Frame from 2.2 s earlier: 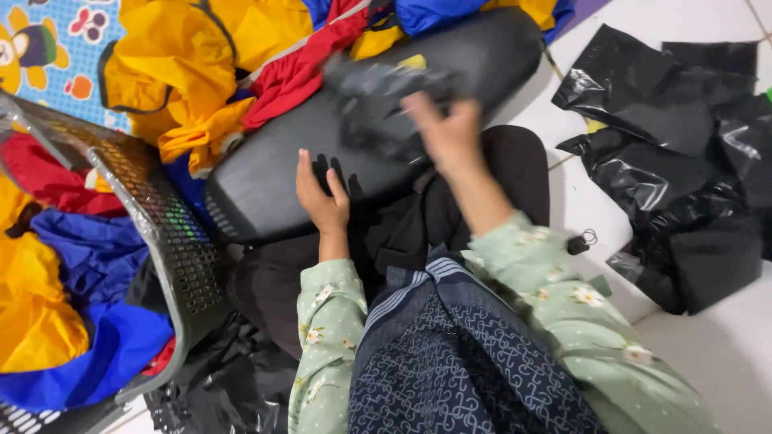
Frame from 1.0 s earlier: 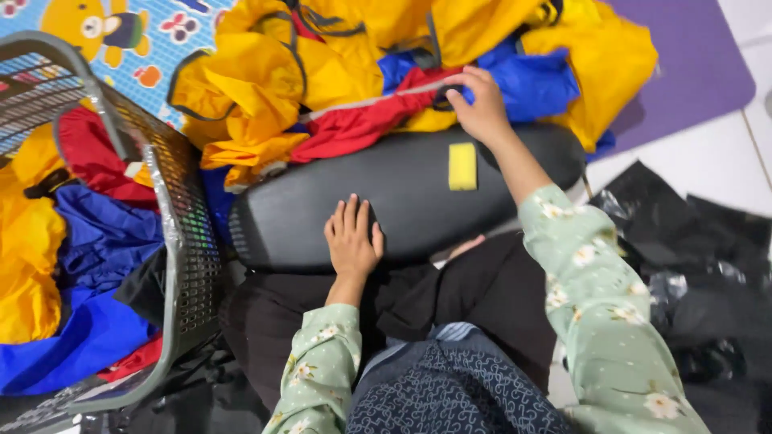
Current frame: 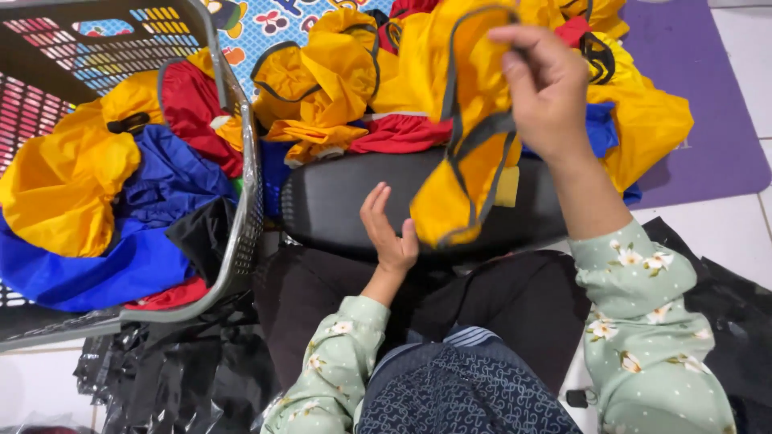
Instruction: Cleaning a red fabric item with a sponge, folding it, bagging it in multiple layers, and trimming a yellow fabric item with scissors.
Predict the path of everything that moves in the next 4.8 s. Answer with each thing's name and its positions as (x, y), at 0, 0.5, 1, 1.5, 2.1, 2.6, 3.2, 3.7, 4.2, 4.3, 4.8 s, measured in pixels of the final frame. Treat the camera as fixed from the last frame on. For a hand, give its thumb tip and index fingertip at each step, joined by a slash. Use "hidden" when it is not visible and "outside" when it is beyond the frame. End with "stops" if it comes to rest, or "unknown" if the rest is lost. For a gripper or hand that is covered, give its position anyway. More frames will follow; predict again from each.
yellow sponge: (508, 187) (508, 187) (508, 187) (498, 157) (453, 185) (616, 247) (606, 233) (595, 215) hidden hidden hidden
yellow fabric cover with gray trim: (464, 127) (448, 164) (402, 186) (379, 183) (371, 200) (394, 210) (392, 209) (420, 208) (405, 237) (396, 238) (352, 213)
left hand: (415, 219)/(391, 187) (383, 190)/(379, 171) (355, 174)/(361, 165) (376, 174)/(379, 151) (397, 202)/(411, 186) (387, 195)/(400, 167) (403, 196)/(405, 161) (422, 211)/(424, 194) (407, 232)/(410, 214) (400, 232)/(403, 215) (390, 206)/(392, 187)
right hand: (509, 59)/(496, 36) (523, 117)/(519, 50) (514, 162)/(511, 148) (498, 169)/(496, 145) (432, 192)/(427, 181) (596, 248)/(604, 244) (570, 343)/(578, 332) (563, 336)/(571, 301) (566, 324)/(570, 314) (560, 308)/(559, 299) (567, 306)/(564, 297)

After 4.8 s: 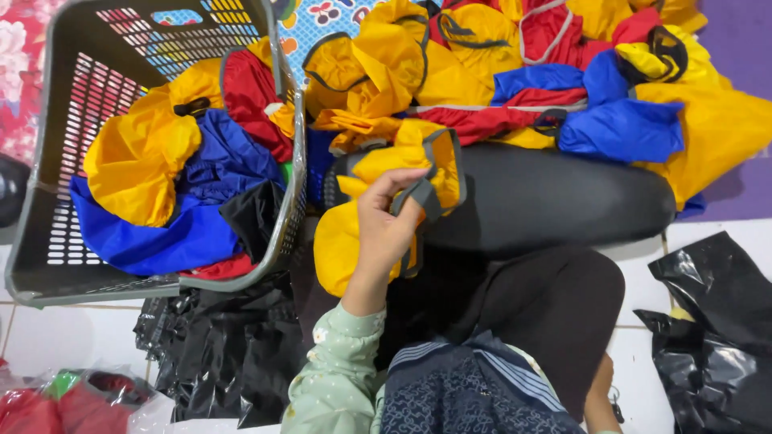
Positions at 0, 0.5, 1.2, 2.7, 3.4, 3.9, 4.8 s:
yellow fabric cover with gray trim: (386, 193) (391, 161) (398, 191) (403, 178) (398, 173) (386, 166) (398, 176)
black-handled scissors: hidden (664, 302) (484, 181) (437, 184) (441, 175) (441, 184) (434, 179)
left hand: (423, 188)/(427, 169) (428, 184)/(446, 166) (441, 186)/(446, 184) (396, 151)/(398, 122) (410, 167)/(395, 132) (403, 168)/(384, 138) (398, 170)/(384, 145)
right hand: (605, 314)/(603, 304) (658, 313)/(659, 295) (450, 213)/(465, 183) (416, 192)/(426, 156) (423, 183)/(435, 145) (442, 192)/(451, 172) (436, 192)/(445, 168)

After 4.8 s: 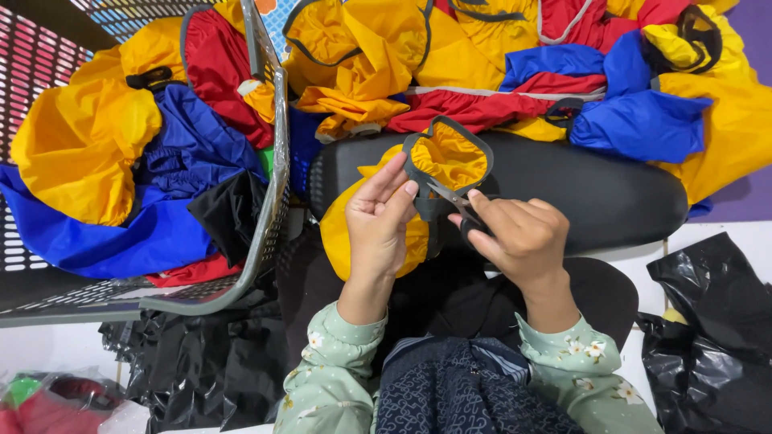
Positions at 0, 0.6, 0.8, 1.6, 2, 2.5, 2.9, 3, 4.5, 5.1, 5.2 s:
left hand: (414, 187)/(397, 156) (412, 183)/(397, 154) (416, 187)/(400, 157) (422, 191)/(405, 160) (424, 193)/(409, 161) (421, 194)/(405, 160) (427, 198)/(412, 159) (430, 200)/(414, 160) (428, 202)/(415, 168) (426, 199)/(411, 166) (423, 195)/(407, 163)
right hand: (464, 223)/(472, 192) (460, 214)/(470, 190) (460, 211)/(469, 190) (461, 215)/(473, 194) (457, 217)/(470, 194) (461, 216)/(469, 198) (452, 215)/(472, 199) (450, 214)/(471, 198) (446, 218)/(471, 198) (448, 210)/(468, 198) (442, 214)/(470, 199)

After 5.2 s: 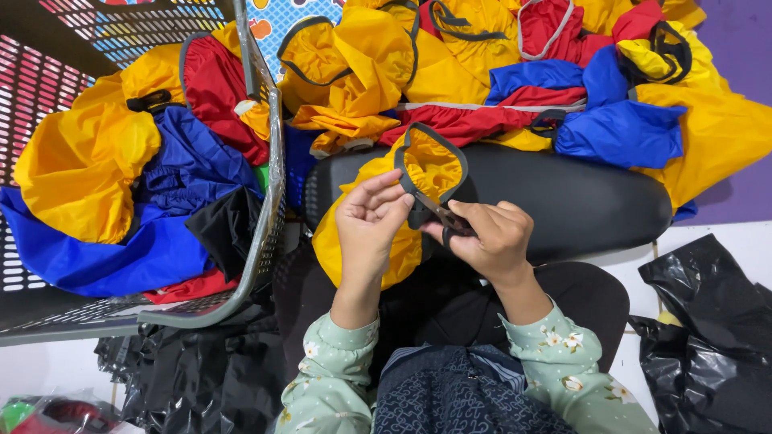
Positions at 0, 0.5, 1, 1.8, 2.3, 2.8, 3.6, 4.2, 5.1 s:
yellow fabric cover with gray trim: (394, 199) (386, 209) (397, 224) (407, 185) (486, 182) (500, 189) (478, 194) (492, 202) (484, 208)
black-handled scissors: (446, 217) (507, 206) (482, 238) (534, 250) (688, 184) (497, 226) (494, 222) (563, 222) (598, 193)
left hand: (411, 203)/(395, 173) (452, 230)/(456, 217) (464, 273)/(478, 245) (473, 239)/(472, 223) (346, 220)/(342, 200) (478, 233)/(494, 218) (423, 210)/(440, 193) (471, 238)/(478, 232) (434, 212)/(449, 208)
right hand: (429, 219)/(454, 204) (454, 221)/(477, 188) (451, 242)/(458, 209) (506, 241)/(528, 221) (661, 165)/(701, 160) (482, 211)/(492, 191) (471, 217)/(491, 192) (535, 207)/(561, 190) (565, 175)/(616, 159)

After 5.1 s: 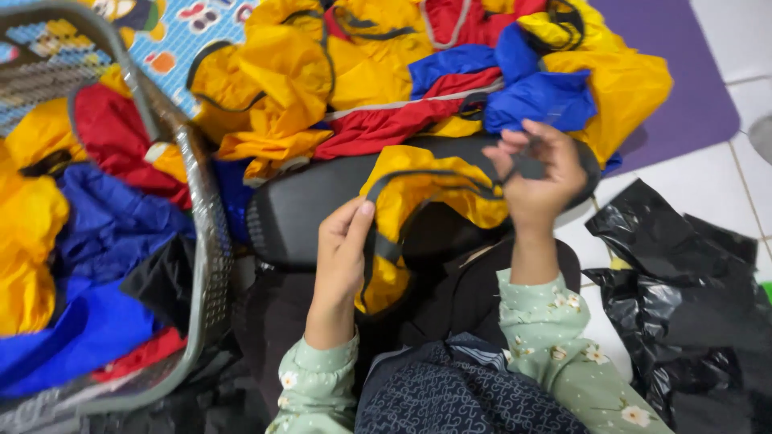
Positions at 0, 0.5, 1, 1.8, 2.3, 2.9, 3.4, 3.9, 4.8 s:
yellow fabric cover with gray trim: (416, 199) (333, 192) (320, 199) (321, 199) (333, 215) (338, 229) (387, 162) (355, 197) (413, 211)
black-handled scissors: (516, 163) (411, 227) (408, 224) (404, 224) (475, 208) (412, 235) (578, 150) (459, 210) (438, 229)
left hand: (368, 213)/(383, 206) (365, 219)/(360, 178) (369, 222)/(361, 181) (370, 220)/(360, 181) (365, 226)/(373, 211) (377, 268)/(387, 269) (272, 243)/(249, 199) (400, 244)/(401, 226) (418, 251)/(397, 215)
right hand: (484, 152)/(525, 128) (404, 237)/(424, 211) (401, 228)/(419, 207) (401, 230)/(416, 214) (427, 228)/(450, 192) (395, 232)/(390, 216) (542, 148)/(572, 130) (437, 198)/(450, 179) (441, 212)/(437, 192)

